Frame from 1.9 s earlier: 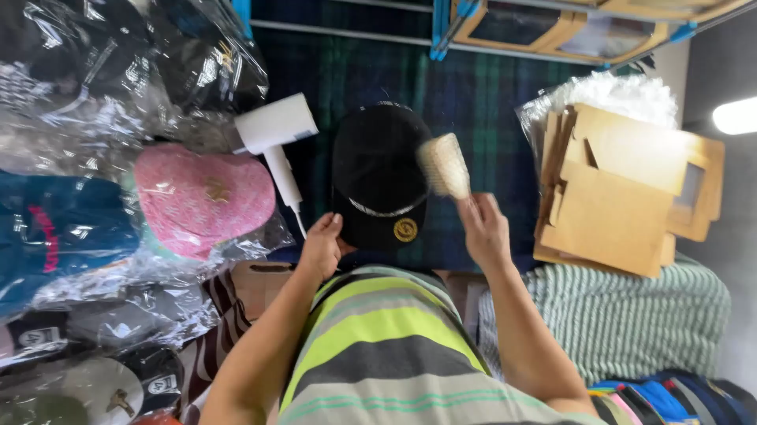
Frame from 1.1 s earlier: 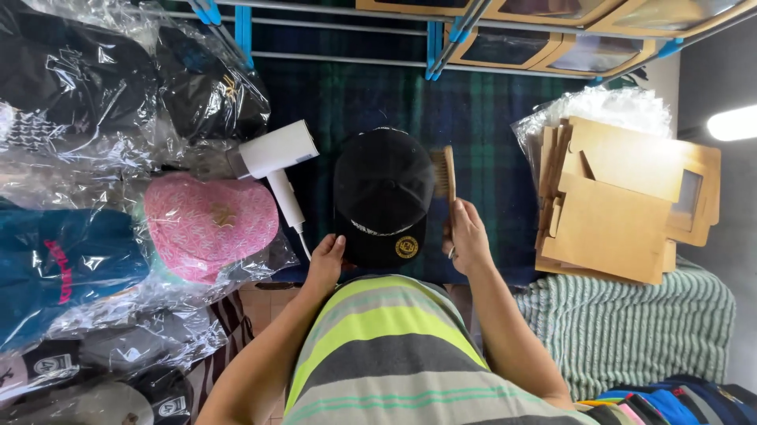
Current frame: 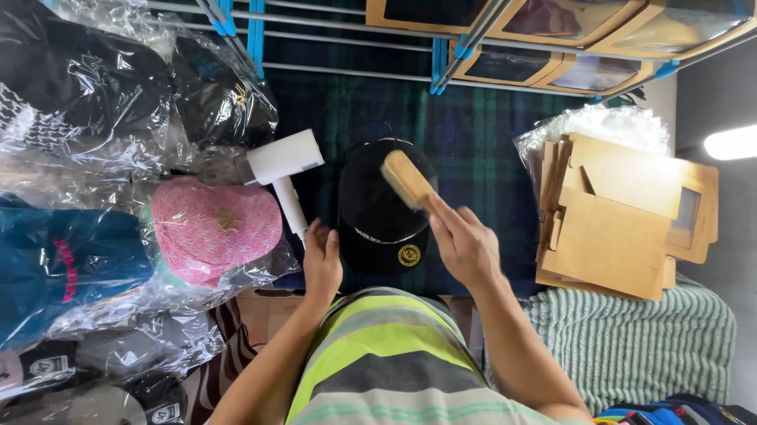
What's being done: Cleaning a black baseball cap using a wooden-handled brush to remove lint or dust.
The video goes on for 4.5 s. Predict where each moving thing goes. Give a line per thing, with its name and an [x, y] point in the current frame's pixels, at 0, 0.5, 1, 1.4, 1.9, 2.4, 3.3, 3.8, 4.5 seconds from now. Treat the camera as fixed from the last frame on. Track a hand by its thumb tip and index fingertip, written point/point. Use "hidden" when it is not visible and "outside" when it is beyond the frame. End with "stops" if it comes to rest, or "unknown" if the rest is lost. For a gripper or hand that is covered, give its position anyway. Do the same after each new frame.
wooden-handled brush: [412, 183] [428, 134] [460, 154] [452, 157] [451, 199] [437, 190] [358, 137] [437, 155] [363, 119]
left hand: [330, 231]/[318, 220] [359, 183]/[347, 157] [354, 184]/[347, 159] [354, 182]/[348, 157] [350, 181]/[344, 156] [352, 182]/[345, 158] [351, 168]/[335, 141] [414, 155]/[424, 142] [349, 123]/[346, 125]
right hand: [435, 219]/[434, 196] [453, 168]/[447, 152] [470, 179]/[469, 166] [469, 174]/[465, 167] [458, 234]/[458, 217] [451, 233]/[456, 211] [389, 216]/[390, 202] [392, 220]/[387, 209] [393, 221]/[388, 210]

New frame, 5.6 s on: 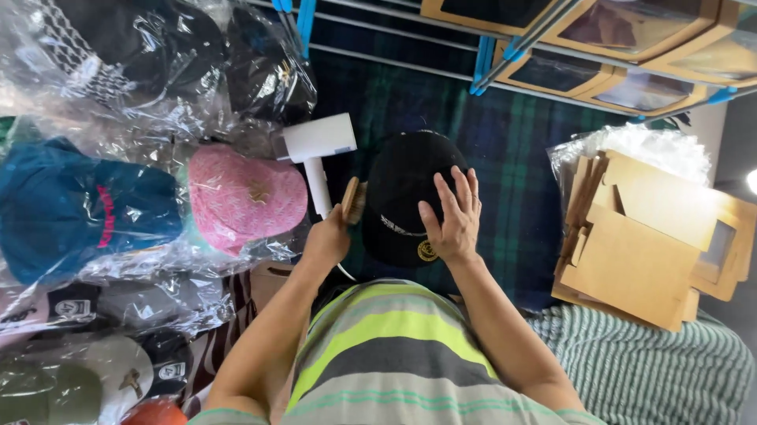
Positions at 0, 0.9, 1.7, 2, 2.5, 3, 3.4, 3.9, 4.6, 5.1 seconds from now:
wooden-handled brush: [351, 204] [359, 189] [357, 197] [414, 180] [356, 197] [424, 160] [412, 124] [355, 220] [422, 184] [474, 152]
left hand: [341, 228]/[339, 208] [355, 203]/[353, 191] [353, 219]/[346, 203] [399, 210]/[395, 182] [351, 214]/[348, 204] [398, 187]/[405, 161] [393, 133]/[393, 127] [344, 239]/[344, 233] [387, 215]/[360, 193] [381, 229]/[374, 220]
right hand: [422, 203]/[438, 176] [451, 162]/[459, 143] [455, 159]/[461, 141] [453, 164]/[460, 145] [453, 161]/[459, 143] [462, 160]/[463, 144] [462, 162]/[459, 149] [468, 163]/[465, 149] [443, 225]/[448, 194] [482, 166]/[475, 162]

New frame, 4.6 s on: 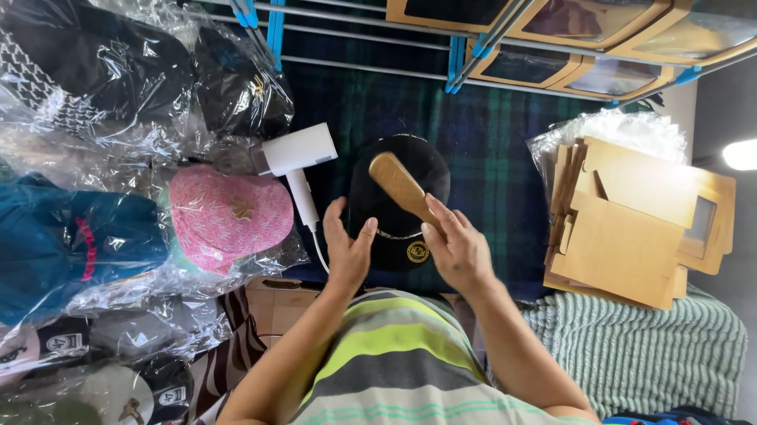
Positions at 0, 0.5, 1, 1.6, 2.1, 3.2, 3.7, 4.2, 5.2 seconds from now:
wooden-handled brush: [401, 188] [453, 150] [460, 209] [466, 206] [473, 154] [464, 213] [438, 247] [485, 230] [378, 252]
left hand: [371, 221]/[342, 201] [368, 234]/[361, 225] [369, 232]/[363, 224] [364, 234]/[356, 229] [365, 234]/[358, 228] [361, 235]/[353, 228] [357, 233]/[360, 228] [357, 233]/[358, 227] [383, 277]/[378, 276]
right hand: [425, 227]/[427, 196] [462, 164]/[456, 160] [463, 238]/[457, 228] [473, 239]/[477, 222] [490, 183]/[485, 172] [468, 244]/[469, 242] [459, 263]/[464, 257] [503, 249]/[505, 240] [437, 258]/[431, 259]

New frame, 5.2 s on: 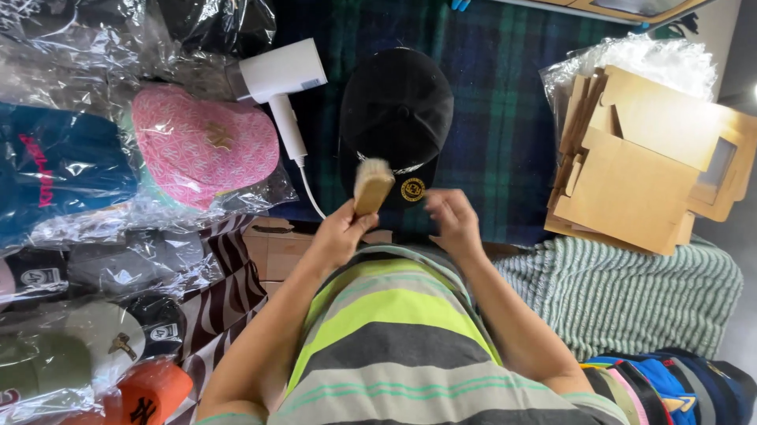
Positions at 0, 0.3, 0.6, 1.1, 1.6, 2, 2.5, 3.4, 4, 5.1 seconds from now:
wooden-handled brush: [371, 190] [410, 222] [340, 189] [391, 210] [389, 216] [342, 181] [374, 170] [340, 145] [339, 19] [397, 71]
left hand: [377, 217]/[371, 217] [387, 231]/[373, 232] [331, 213]/[318, 219] [377, 226]/[365, 222] [378, 235]/[362, 226] [330, 199]/[320, 198] [383, 201]/[378, 197] [359, 193]/[357, 185] stops
right hand: [435, 199]/[429, 200] [432, 183]/[433, 180] [431, 182]/[430, 182] [429, 182]/[432, 183] [429, 185]/[431, 186] [427, 182]/[426, 184] [369, 226]/[374, 191] [360, 144]/[375, 146] [358, 19]/[377, 23] [430, 93]/[425, 84]

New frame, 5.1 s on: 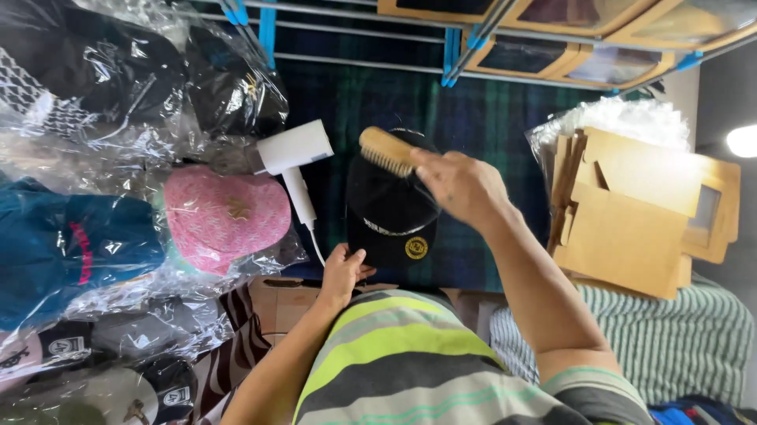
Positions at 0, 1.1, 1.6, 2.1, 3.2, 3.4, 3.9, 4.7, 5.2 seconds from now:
wooden-handled brush: [392, 152] [463, 204] [459, 207] [482, 205] [448, 173] [490, 186] [432, 240] [349, 237] [347, 229]
left hand: [361, 250]/[358, 245] [360, 248]/[358, 242] [360, 246]/[358, 241] [359, 246]/[357, 241] [357, 246]/[355, 242] [354, 251]/[351, 253] [422, 261]/[414, 259] [341, 242]/[335, 237] [330, 237]/[324, 231]
right hand: [421, 170]/[417, 160] [465, 237]/[472, 219] [459, 231]/[462, 223] [478, 238]/[481, 232] [460, 182]/[454, 187] [483, 214]/[483, 216] [467, 223]/[466, 222] [408, 171]/[402, 159] [415, 167]/[405, 155]

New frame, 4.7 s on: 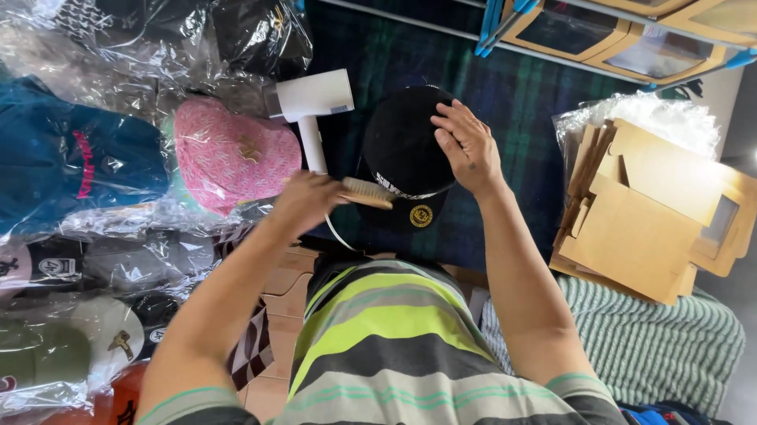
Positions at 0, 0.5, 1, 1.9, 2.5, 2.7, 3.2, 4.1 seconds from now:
wooden-handled brush: [363, 194] [361, 188] [343, 187] [383, 165] [511, 99] [521, 138] [527, 210] [516, 147]
left hand: [354, 199]/[348, 194] [344, 192]/[339, 185] [350, 201]/[358, 211] [379, 193]/[385, 188] [361, 201]/[358, 192] [364, 201]/[362, 193] [362, 202]/[359, 195] [369, 139]/[367, 136]
right hand: [437, 130]/[432, 118] [443, 129]/[435, 115] [445, 128]/[437, 115] [386, 211]/[393, 174] [506, 135]/[512, 120] [503, 167]/[513, 156] [504, 235]/[517, 226] [474, 148]/[469, 140]

